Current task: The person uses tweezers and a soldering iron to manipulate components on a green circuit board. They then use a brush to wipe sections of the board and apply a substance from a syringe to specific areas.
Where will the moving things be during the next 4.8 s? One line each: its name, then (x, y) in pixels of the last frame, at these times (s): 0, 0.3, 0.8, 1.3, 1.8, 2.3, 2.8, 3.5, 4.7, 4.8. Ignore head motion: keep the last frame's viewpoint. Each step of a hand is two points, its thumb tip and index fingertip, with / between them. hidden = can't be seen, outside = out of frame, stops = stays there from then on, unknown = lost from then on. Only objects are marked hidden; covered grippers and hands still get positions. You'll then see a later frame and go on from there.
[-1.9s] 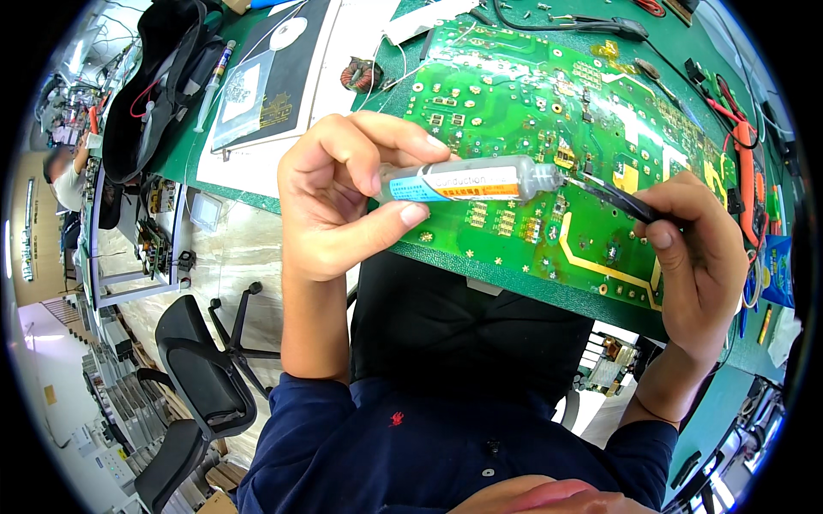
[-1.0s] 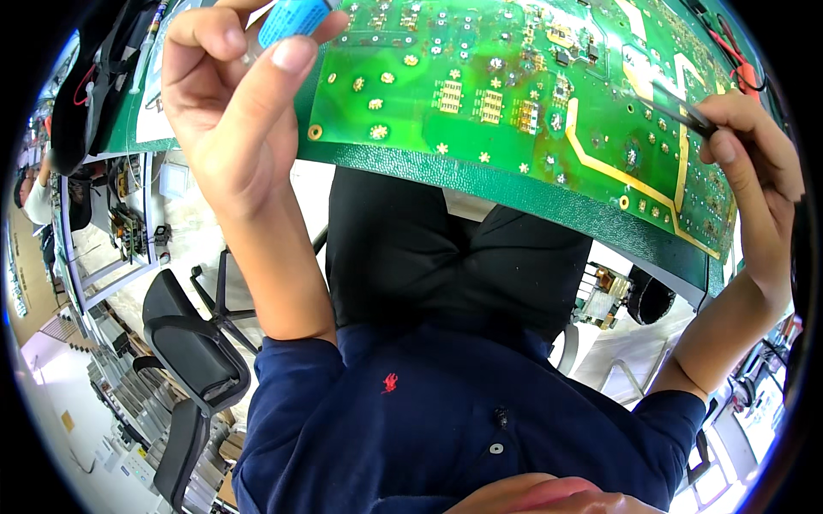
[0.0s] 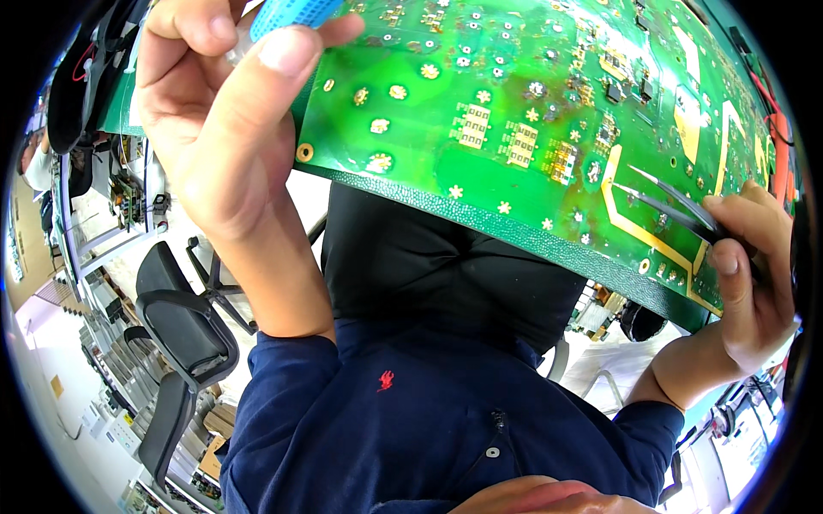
solder paste syringe with blue label: (291, 14) (252, 30) (246, 33) (237, 39) (238, 40) (235, 44) (236, 46) (237, 49) stops
black tweezers: (689, 215) (685, 205) (675, 208) (668, 204) (668, 202) (668, 205) (667, 204) (670, 204) (682, 205) (680, 204)
left hand: (239, 57)/(208, 41) (280, 53)/(206, 37) (276, 44)/(200, 29) (262, 51)/(199, 30) (260, 46)/(199, 28) (284, 59)/(205, 30) (218, 77)/(196, 51) (231, 79)/(202, 46) (286, 59)/(207, 23) (273, 64)/(203, 28)
right hand: (722, 250)/(726, 209) (745, 238)/(752, 200) (710, 234)/(714, 197) (703, 228)/(707, 194) (703, 229)/(709, 198) (705, 226)/(709, 197) (707, 226)/(708, 196) (709, 226)/(708, 198) (714, 226)/(713, 195) (715, 228)/(714, 197)

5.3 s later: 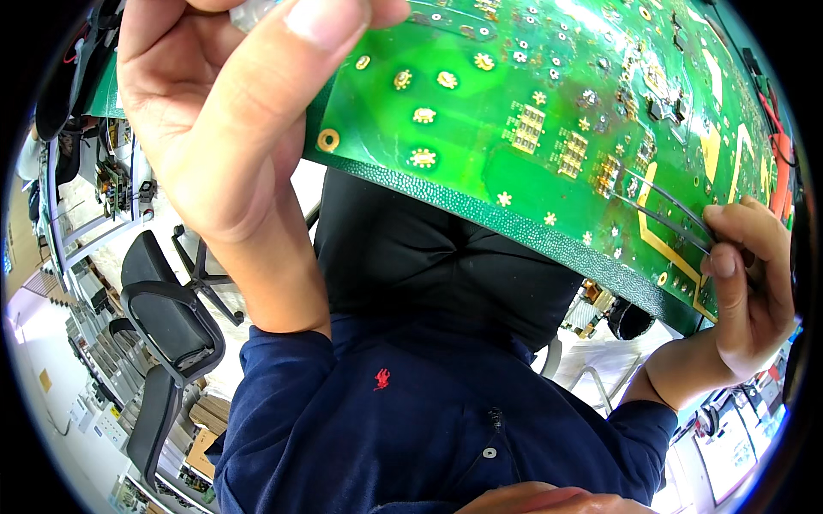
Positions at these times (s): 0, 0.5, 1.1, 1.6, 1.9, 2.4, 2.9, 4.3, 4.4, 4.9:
left hand: (289, 22)/outside (306, 19)/outside (298, 20)/outside (307, 20)/outside (301, 13)/outside stops

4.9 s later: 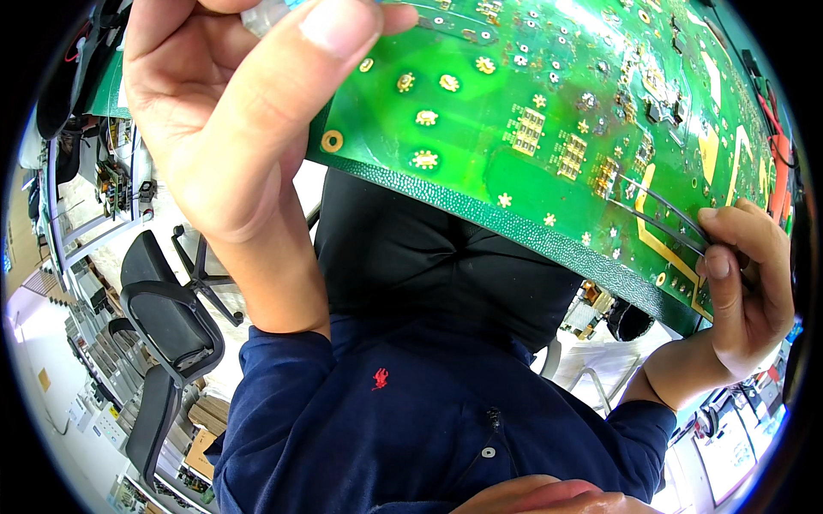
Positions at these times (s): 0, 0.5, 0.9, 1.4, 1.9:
left hand: (316, 22)/outside (341, 47)/outside (320, 28)/outside (319, 38)/outside (312, 28)/outside

